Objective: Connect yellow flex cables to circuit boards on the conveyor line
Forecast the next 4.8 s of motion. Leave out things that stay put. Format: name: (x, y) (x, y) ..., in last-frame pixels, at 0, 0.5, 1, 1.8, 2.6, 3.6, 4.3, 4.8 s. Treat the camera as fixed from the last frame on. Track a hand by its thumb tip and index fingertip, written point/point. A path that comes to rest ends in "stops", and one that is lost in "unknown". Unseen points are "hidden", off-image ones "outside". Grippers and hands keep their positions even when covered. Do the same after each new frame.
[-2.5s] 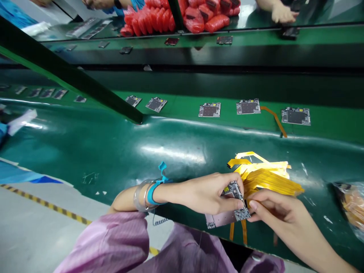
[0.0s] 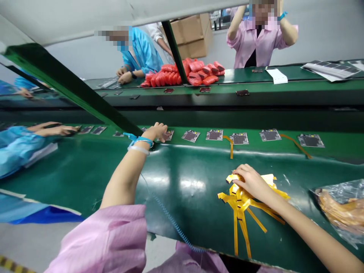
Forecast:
circuit board: (168, 135) (173, 125) (231, 195) (228, 206) (230, 209) (228, 211) (211, 171) (213, 134)
circuit board: hidden hidden hidden (153, 134) (153, 134) (153, 134) (153, 134) (165, 133)
yellow flex cable: hidden (253, 161) (252, 194) (259, 212) (264, 219) (258, 218) (228, 175) (231, 140)
left hand: (164, 143)/(166, 133) (176, 129)/(173, 126) (236, 206)/(226, 207) (243, 209)/(240, 209) (243, 215)/(233, 218) (242, 219)/(243, 218) (203, 151)/(204, 154) (171, 135)/(171, 130)
right hand: (234, 179)/(233, 179) (254, 165)/(251, 162) (246, 194)/(244, 197) (253, 203)/(253, 210) (248, 216)/(247, 222) (242, 220)/(243, 230) (220, 167)/(221, 167) (234, 143)/(234, 143)

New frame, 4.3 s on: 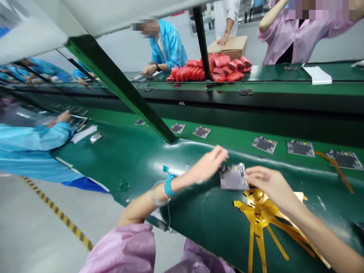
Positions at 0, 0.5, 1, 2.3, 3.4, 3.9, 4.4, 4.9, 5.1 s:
circuit board: (234, 177) (344, 156) stops
circuit board: (178, 128) (185, 128) hidden (259, 215) (249, 227) (250, 230) (244, 224) (223, 157) (227, 133)
yellow flex cable: (253, 187) outside stops
yellow flex cable: hidden hidden hidden (278, 217) (275, 243) (276, 244) (278, 240) (247, 160) (244, 146)
left hand: (224, 153)/(224, 156) (190, 131)/(190, 126) unknown
right hand: (243, 175)/(243, 173) (259, 148)/(258, 149) (257, 177)/(260, 182) (272, 219)/(272, 215) (273, 227)/(274, 244) (271, 231)/(276, 247) (270, 223)/(267, 235) (233, 156)/(234, 157) (241, 130)/(240, 130)

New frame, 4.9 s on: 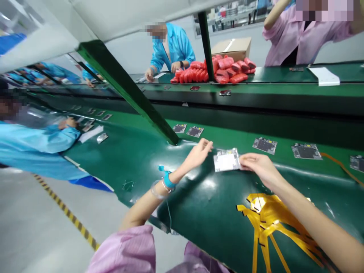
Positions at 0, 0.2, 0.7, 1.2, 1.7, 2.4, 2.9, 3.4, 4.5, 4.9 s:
circuit board: (226, 160) (230, 135) (257, 140) stops
circuit board: (180, 129) (180, 129) (185, 129) (241, 172) (262, 206) (294, 222) (277, 222) (263, 222) (242, 182) (209, 129)
yellow flex cable: (250, 163) (246, 149) outside stops
yellow flex cable: hidden hidden hidden hidden (293, 208) (332, 232) (310, 224) (299, 239) (269, 181) (224, 137)
left hand: (210, 145)/(212, 148) (196, 133)/(194, 128) (189, 132)/(187, 125) (242, 173)/(234, 168) (265, 206)/(250, 202) unknown
right hand: (236, 159)/(237, 160) (244, 133)/(244, 132) (266, 190)/(263, 189) (257, 194)/(255, 196) (280, 201)/(282, 200) (280, 209)/(280, 216) (297, 219)/(283, 218) (277, 226)/(279, 238) (291, 208)/(281, 205) (268, 205)/(263, 202)

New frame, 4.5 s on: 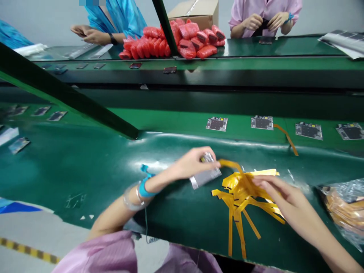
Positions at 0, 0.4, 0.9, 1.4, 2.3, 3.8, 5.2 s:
circuit board: (205, 171) (167, 112) (179, 111) stops
circuit board: (217, 124) (217, 124) (237, 125) (262, 191) (243, 190) (233, 198) (292, 122)
yellow flex cable: (233, 165) (186, 120) (201, 117) stops
yellow flex cable: hidden hidden (257, 177) (279, 185) (269, 193) (261, 205) (331, 133)
left hand: (219, 162)/(212, 163) (184, 104)/(177, 105) (233, 133)/(238, 117) (263, 185)/(258, 179) (253, 172)/(245, 174) (252, 200)/(238, 198) (227, 171)/(226, 174)
right hand: (260, 184)/(252, 181) (241, 183)/(236, 182) (260, 177)/(260, 181) (267, 182)/(267, 181) (266, 198)/(263, 192) (257, 201)/(255, 210) (247, 188)/(245, 179)

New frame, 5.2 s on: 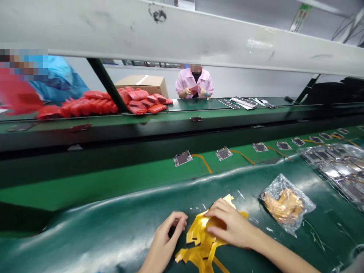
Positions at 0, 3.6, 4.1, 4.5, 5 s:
circuit board: hidden hidden (81, 193) (81, 193) (118, 205)
yellow flex cable: hidden (237, 221) (237, 219) (232, 196) (236, 191)
right hand: (210, 227)/(206, 217) (231, 188)/(230, 195) (232, 196)/(232, 195) (233, 196)/(234, 196) (236, 189)/(240, 194)

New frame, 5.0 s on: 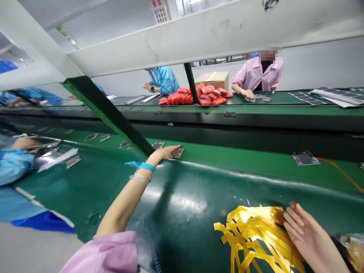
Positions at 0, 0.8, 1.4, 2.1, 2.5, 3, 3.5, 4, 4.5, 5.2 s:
circuit board: (191, 165) (253, 224) (245, 225) (230, 227) (231, 228) (230, 226) (227, 219) (244, 153) stops
circuit board: (158, 146) (158, 146) (158, 146) (158, 146) (158, 146) (158, 146) (158, 146) (191, 151) (193, 152) (233, 210)
yellow flex cable: (293, 207) (278, 227) (273, 235) (265, 242) (266, 243) (265, 245) (254, 228) (268, 166) (273, 165) (273, 165)
yellow flex cable: hidden hidden hidden hidden hidden hidden hidden hidden (241, 214) (265, 228)
right hand: (295, 206)/(299, 215) (268, 227)/(269, 221) (269, 235)/(264, 233) (255, 239)/(261, 264) (255, 242)/(262, 267) (252, 241)/(260, 266) (247, 231)/(242, 213) (259, 157)/(259, 154) (246, 220)/(247, 228) (259, 225)/(255, 225)

